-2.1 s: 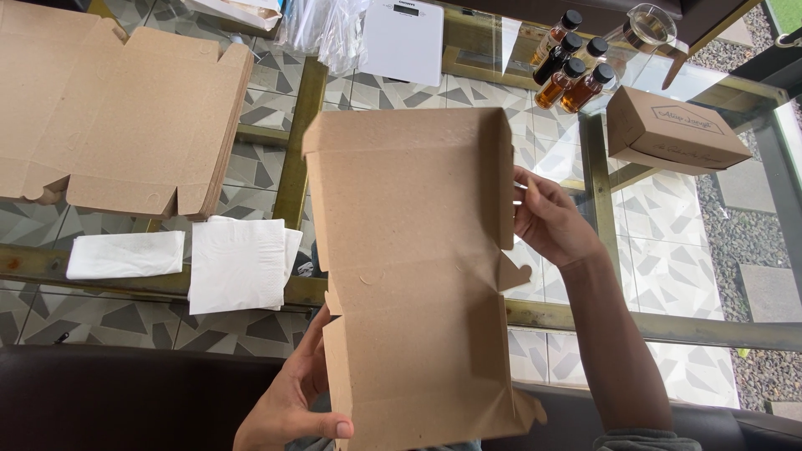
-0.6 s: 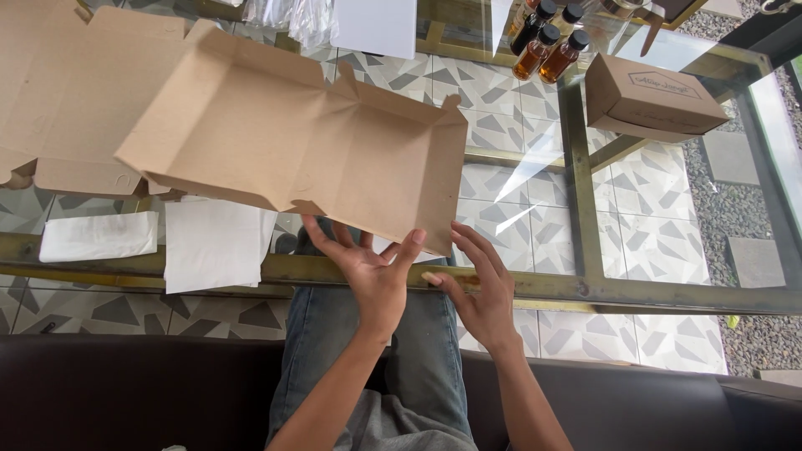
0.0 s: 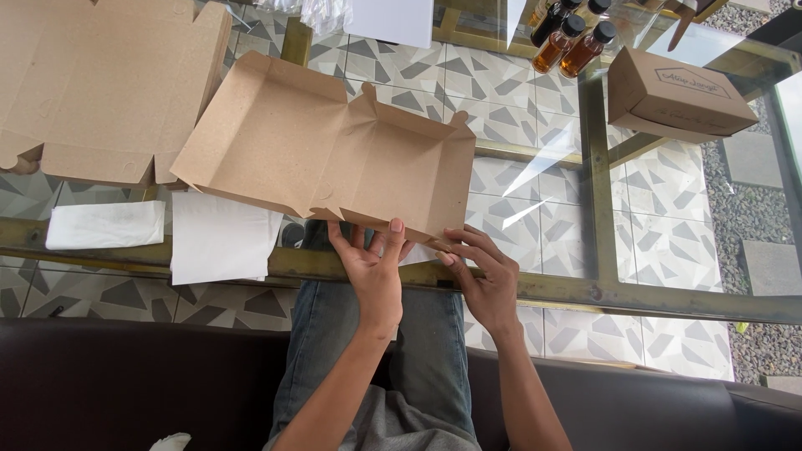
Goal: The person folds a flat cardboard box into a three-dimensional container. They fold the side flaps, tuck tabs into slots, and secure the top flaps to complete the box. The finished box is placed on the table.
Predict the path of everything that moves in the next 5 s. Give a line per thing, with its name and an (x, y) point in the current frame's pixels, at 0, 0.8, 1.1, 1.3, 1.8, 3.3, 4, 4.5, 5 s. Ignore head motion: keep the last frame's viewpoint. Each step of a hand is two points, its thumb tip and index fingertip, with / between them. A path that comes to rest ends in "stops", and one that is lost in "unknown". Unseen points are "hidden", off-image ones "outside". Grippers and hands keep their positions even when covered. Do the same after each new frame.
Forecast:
brown cardboard folding box: (336, 153) (341, 167) (339, 170) (337, 167) (345, 170) (364, 153) (358, 154) (358, 153) (356, 161)
left hand: (406, 221)/(331, 205) (365, 303)/(357, 272) (315, 274)/(314, 264) (406, 306)/(405, 284) (379, 282)/(376, 266) (411, 225)/(425, 224) (417, 226)/(427, 228) (417, 222)/(423, 224) (425, 206)/(429, 223)
right hand: (445, 253)/(440, 245) (449, 251)/(447, 246) (440, 250)/(440, 244) (438, 247)/(438, 243) (451, 241)/(449, 237) (458, 240)/(454, 236) (444, 237)/(459, 226) (451, 240)/(450, 236) (461, 236)/(465, 219)

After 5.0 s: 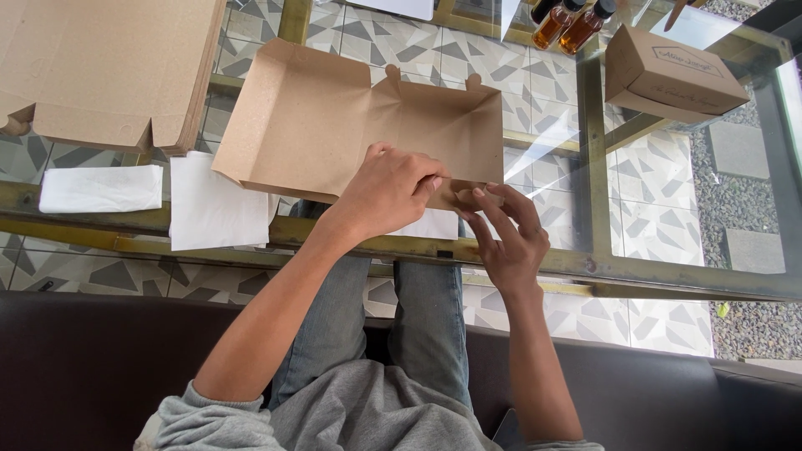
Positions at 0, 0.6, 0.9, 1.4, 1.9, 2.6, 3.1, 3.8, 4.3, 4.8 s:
brown cardboard folding box: (366, 132) (353, 131) (353, 131) (348, 131) (346, 135) (348, 135) (347, 139) (346, 144) stops
left hand: (434, 178)/(437, 195) (439, 169)/(446, 188) (437, 167)/(447, 181) (436, 168)/(441, 186) (440, 176)/(442, 193) (433, 166)/(435, 190) (441, 178)/(439, 197) (444, 184)/(445, 198) (445, 184)/(445, 202) (441, 180)/(461, 191)
right hand: (469, 209)/(474, 191) (466, 211)/(478, 179) (490, 197)/(480, 189) (484, 194)/(467, 190) (471, 211)/(465, 195) (466, 213)/(487, 179) (461, 222)/(470, 196) (475, 233)/(473, 214) (473, 225)/(470, 212) (465, 226)/(480, 214)

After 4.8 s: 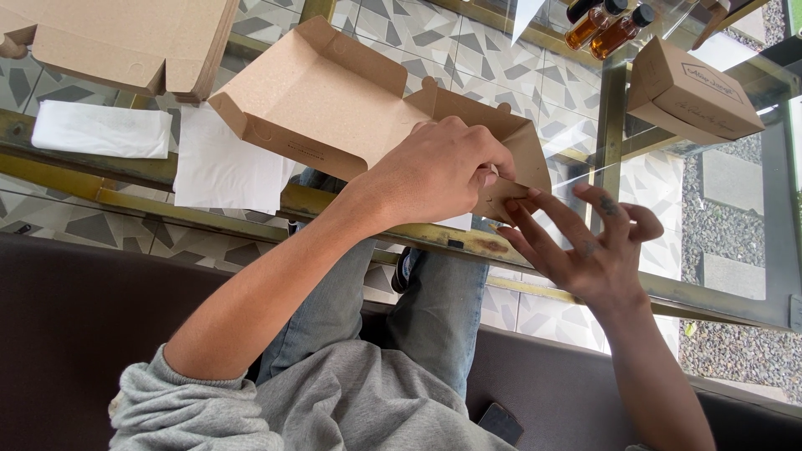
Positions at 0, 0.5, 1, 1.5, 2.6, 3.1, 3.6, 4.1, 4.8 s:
brown cardboard folding box: (391, 123) (393, 122) (391, 122) (392, 123) (388, 122) (391, 121) (395, 110) (521, 122) (654, 200)
left hand: (486, 170)/(504, 185) (490, 176)/(490, 197) (489, 175)/(490, 197) (491, 179)/(495, 200) (488, 178)/(497, 196) (490, 174)/(497, 198) (500, 150)/(518, 162) (621, 68)/(669, 59) (459, 95)/(478, 93)
right hand: (496, 220)/(519, 210) (507, 216)/(525, 205) (505, 217)/(519, 199) (495, 217)/(513, 209) (494, 222)/(515, 202) (501, 211)/(513, 205) (516, 221)/(583, 138) (530, 176)/(633, 116) (679, 236)/(764, 172)

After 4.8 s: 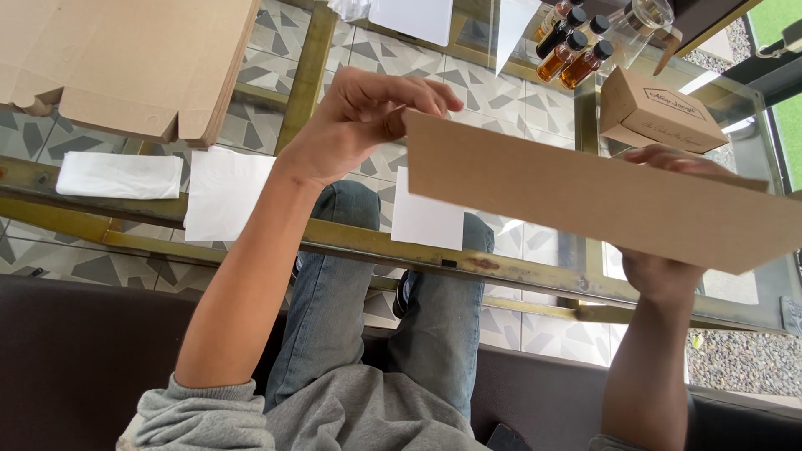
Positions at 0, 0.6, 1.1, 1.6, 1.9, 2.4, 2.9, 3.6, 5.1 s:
brown cardboard folding box: (595, 198) (558, 180) (543, 194) (547, 192) (548, 190) (531, 205) (535, 193) (542, 196) (558, 204)
left hand: (422, 120)/(436, 117) (468, 209)/(482, 157) (452, 243)/(443, 195) (453, 233)/(446, 196) (452, 239)/(450, 207) (449, 251)/(457, 227) (453, 232)/(460, 213) (454, 210)/(471, 211) (477, 232)/(471, 227)
right hand: (629, 230)/(687, 169) (532, 196)/(561, 157) (491, 208)/(501, 179) (499, 205)/(507, 177) (469, 257)/(492, 186) (490, 245)/(487, 227) (495, 222)/(477, 211) (491, 219)/(472, 207) (495, 219)/(501, 238)

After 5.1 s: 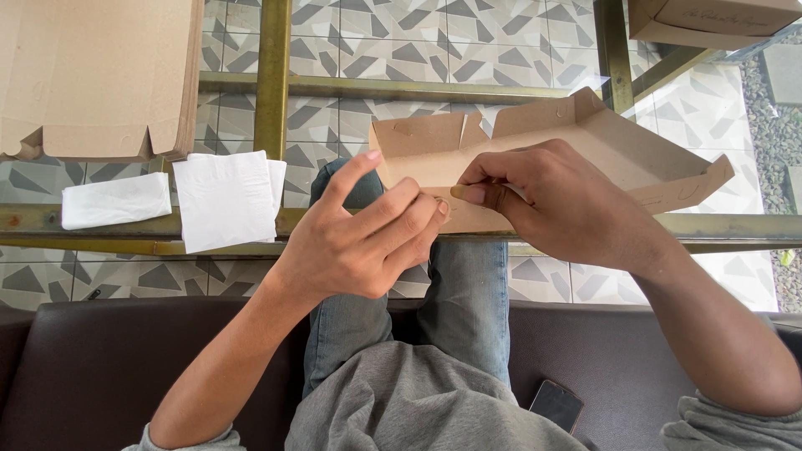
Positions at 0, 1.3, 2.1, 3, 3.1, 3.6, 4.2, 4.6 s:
brown cardboard folding box: (539, 160) (542, 167) (534, 173) (520, 174) (525, 166) (521, 184) (519, 226) (502, 243)
left hand: (437, 214)/(431, 209) (441, 220)/(433, 204) (442, 231)/(432, 186) (426, 251)/(382, 141) (438, 239)/(394, 139) (445, 241)/(399, 150) (409, 180)/(409, 145) (380, 247)/(366, 185)
right hand: (469, 189)/(481, 209) (476, 183)/(467, 204) (464, 210)/(453, 206) (491, 215)/(473, 199) (493, 219)/(471, 198) (485, 238)/(459, 214) (549, 314)/(518, 296) (558, 364)/(562, 338)

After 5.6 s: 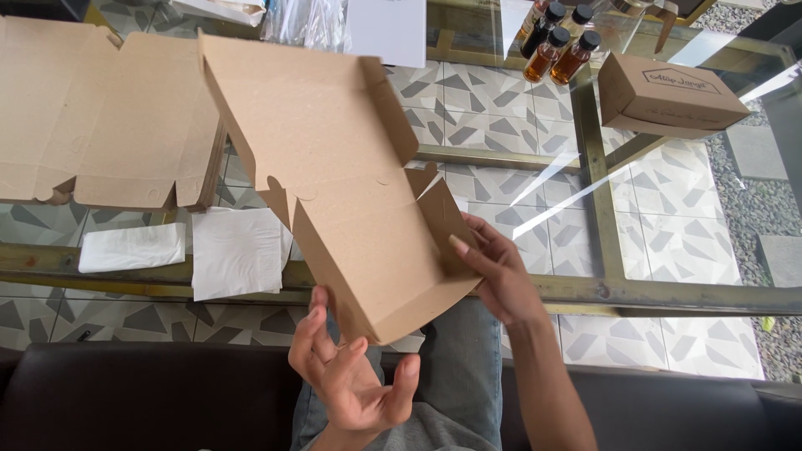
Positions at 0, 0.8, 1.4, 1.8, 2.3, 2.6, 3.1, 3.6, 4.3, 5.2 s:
brown cardboard folding box: (351, 200) (357, 183) (373, 145) (399, 115) (408, 119) (401, 119) (413, 106) (418, 110) (440, 119) (441, 162)
left hand: (405, 359)/(363, 341) (408, 243)/(370, 174) (444, 193)/(429, 125) (445, 173)/(488, 100) (453, 152)/(406, 75) (437, 159)/(416, 108) (417, 125)/(430, 94) (460, 157)/(435, 113) (458, 153)/(465, 128) (439, 218)/(446, 195)
right hand: (458, 248)/(456, 219) (471, 130)/(435, 144) (563, 150)/(522, 111) (477, 176)/(542, 132) (479, 177)/(535, 138) (477, 187)/(535, 138) (462, 156)/(501, 108) (455, 172)/(499, 137) (465, 198)/(527, 155) (438, 236)/(469, 190)

